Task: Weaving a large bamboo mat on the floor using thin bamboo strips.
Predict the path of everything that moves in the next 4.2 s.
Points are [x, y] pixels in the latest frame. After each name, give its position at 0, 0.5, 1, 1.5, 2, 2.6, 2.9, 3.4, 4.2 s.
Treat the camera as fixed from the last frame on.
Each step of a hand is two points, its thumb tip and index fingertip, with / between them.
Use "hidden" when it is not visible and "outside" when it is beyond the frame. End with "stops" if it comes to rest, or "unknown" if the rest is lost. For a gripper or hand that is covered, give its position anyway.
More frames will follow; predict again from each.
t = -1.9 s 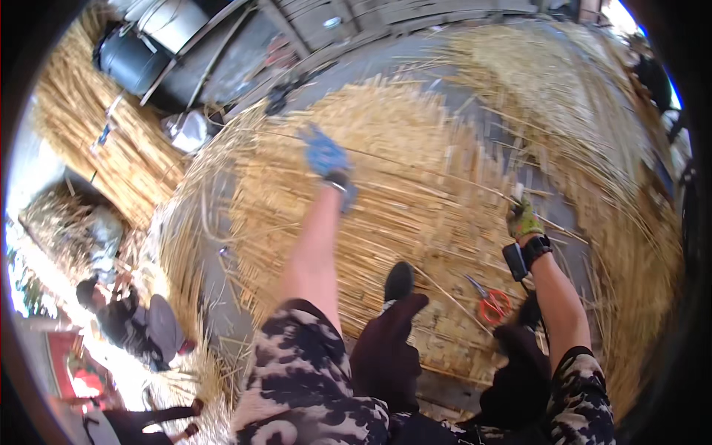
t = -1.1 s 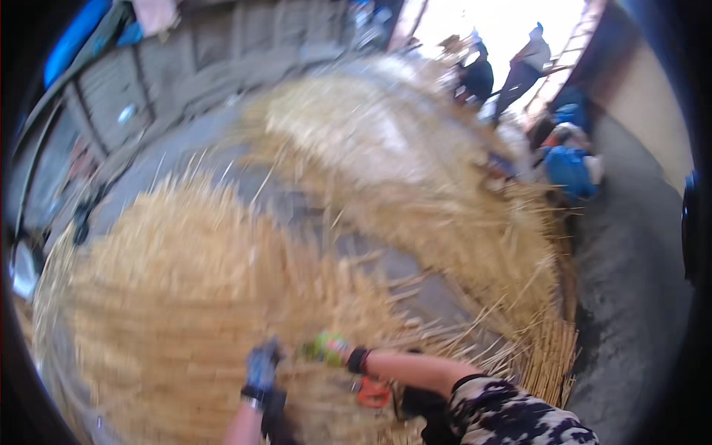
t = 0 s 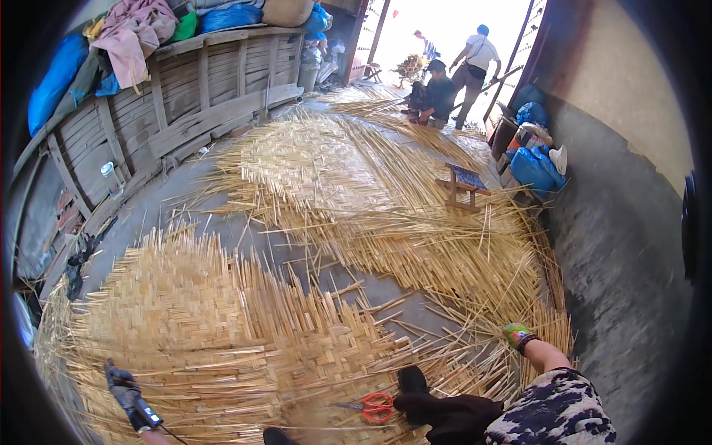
long thin bamboo strip: [291, 350] [218, 343] [284, 374] [290, 380] [287, 379] [288, 367] [288, 360] [271, 348] [270, 343]
left hand: [105, 366]/[107, 357] [64, 324]/[55, 328] [274, 368]/[277, 373] [280, 380]/[284, 383] [276, 379]/[280, 384] [270, 381]/[274, 390] [272, 362]/[273, 366] [273, 351]/[273, 350] [250, 325]/[250, 329]
right hand: [506, 335]/[506, 334] [419, 354]/[414, 349] [289, 379]/[289, 375] [300, 386]/[298, 381] [297, 385]/[296, 380] [294, 385]/[287, 381] [316, 369]/[307, 368] [291, 335]/[284, 329] [284, 311]/[282, 308]

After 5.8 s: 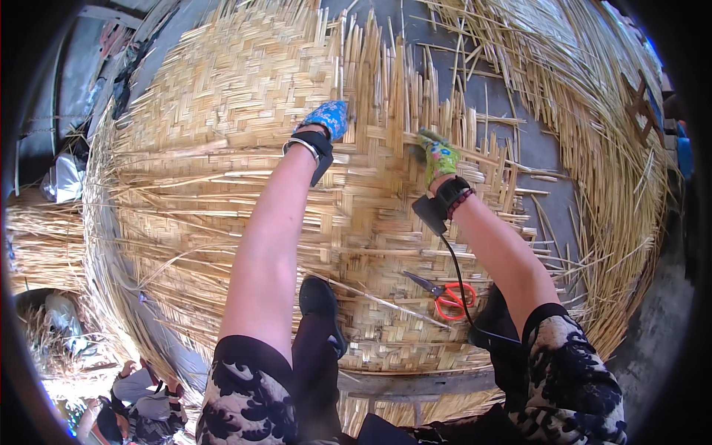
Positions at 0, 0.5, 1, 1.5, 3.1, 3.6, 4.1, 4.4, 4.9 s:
long thin bamboo strip: [378, 137] [365, 143] [372, 155] [420, 152] [419, 139] [444, 156] [484, 144] [454, 146] hidden
left hand: [342, 120]/[334, 120] [323, 133]/[331, 118] [363, 142]/[329, 109] [414, 152]/[408, 145] [414, 142]/[411, 133] [428, 140]/[428, 123] [485, 154]/[477, 151] [448, 146]/[441, 147] [447, 175]/[442, 143]
right hand: [410, 182]/[415, 178] [400, 147]/[405, 140] [393, 151]/[402, 150] [445, 150]/[444, 141] [437, 142]/[431, 135] [470, 171]/[468, 160] [511, 147]/[510, 139] [480, 136]/[471, 129] [461, 151]/[471, 126]

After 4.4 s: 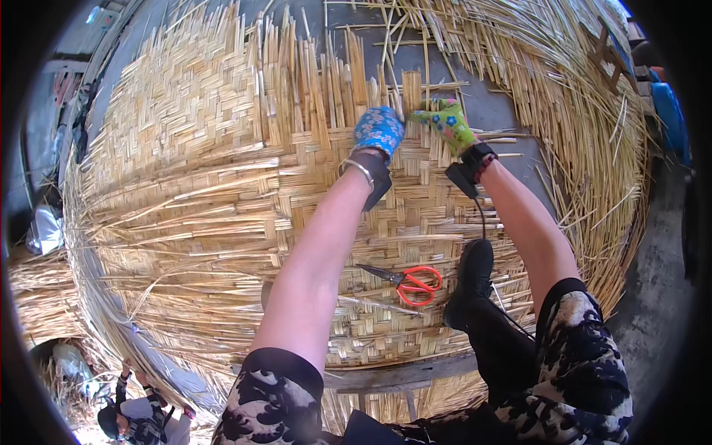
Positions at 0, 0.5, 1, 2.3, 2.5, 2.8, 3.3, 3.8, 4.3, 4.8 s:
long flat bamboo strip: hidden hidden hidden [498, 363] [502, 365] [545, 383] outside [565, 431] [330, 434] [317, 425]
left hand: [398, 122]/[393, 124] [401, 153]/[391, 119] [327, 271]/[309, 267] [173, 362]/[171, 371] [238, 369]/[229, 371] [551, 429]/[550, 413] unknown
right hand: [433, 104]/[422, 99] [413, 124]/[417, 95] [588, 216]/[587, 220] [484, 373]/[494, 372] [494, 373]/[494, 369] [534, 398]/[538, 389] outside [631, 392]/[636, 388] [378, 430]/[368, 404] [385, 426]/[375, 425]

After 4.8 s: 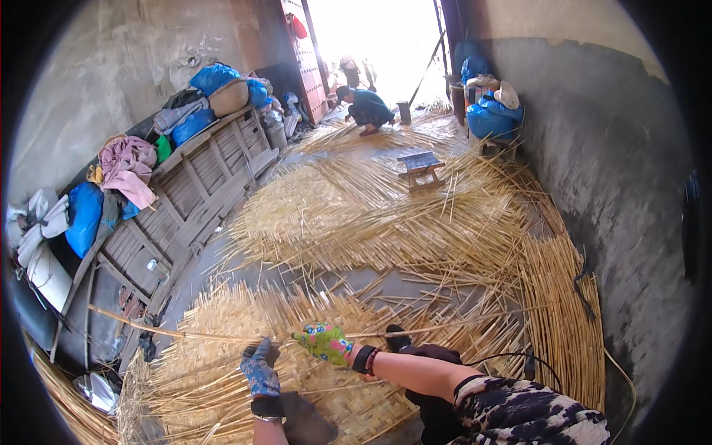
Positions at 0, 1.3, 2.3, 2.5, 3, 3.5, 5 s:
long flat bamboo strip: [284, 340] [267, 337] [311, 337] [301, 295] [305, 294] [301, 298] [293, 308]
left hand: [264, 341]/[263, 341] [242, 333]/[244, 327] [262, 299]/[262, 296] [271, 332]/[263, 329] [277, 329]/[276, 333] [278, 326]/[268, 323] [273, 307]/[281, 305]
right hand: [307, 343]/[300, 336] [330, 345]/[324, 344] [322, 341]/[320, 342] [307, 298]/[303, 302] [301, 303]/[301, 308] [306, 304]/[303, 305] [294, 308]/[290, 306]

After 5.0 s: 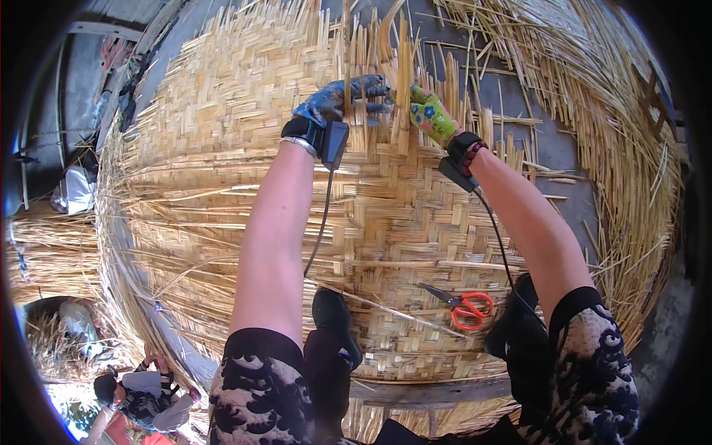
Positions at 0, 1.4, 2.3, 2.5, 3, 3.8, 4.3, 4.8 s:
long flat bamboo strip: [402, 95] [381, 120] [351, 125] [319, 117] [322, 122] [363, 134] [401, 140] [410, 138]
left hand: [363, 80]/[382, 81] [333, 92]/[349, 96] [264, 118]/[266, 116] [303, 121]/[298, 114] [233, 127]/[233, 128] [329, 128]/[322, 127] [383, 157]/[390, 137] [388, 157]/[390, 136]
right hand: [408, 102]/[399, 90] [424, 130]/[417, 120] [471, 140]/[472, 135] [425, 124]/[421, 117] [455, 118]/[448, 115] [402, 133]/[410, 130] [410, 137]/[419, 133] [473, 306]/[463, 286]

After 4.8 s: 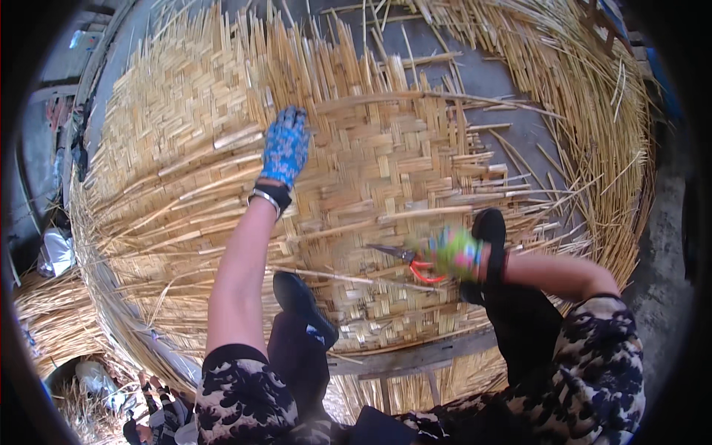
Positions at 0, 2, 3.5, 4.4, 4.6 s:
long flat bamboo strip: [323, 109] [342, 93] [395, 93] [375, 93] hidden
left hand: [306, 133]/[302, 113] [332, 108]/[324, 103] [388, 101]/[381, 97] [369, 104]/[367, 91] [375, 127]/[366, 101]
right hand: [428, 258]/[410, 238] [388, 102]/[382, 97] [423, 78]/[423, 63] [394, 90]/[388, 71] [407, 69]/[408, 52]

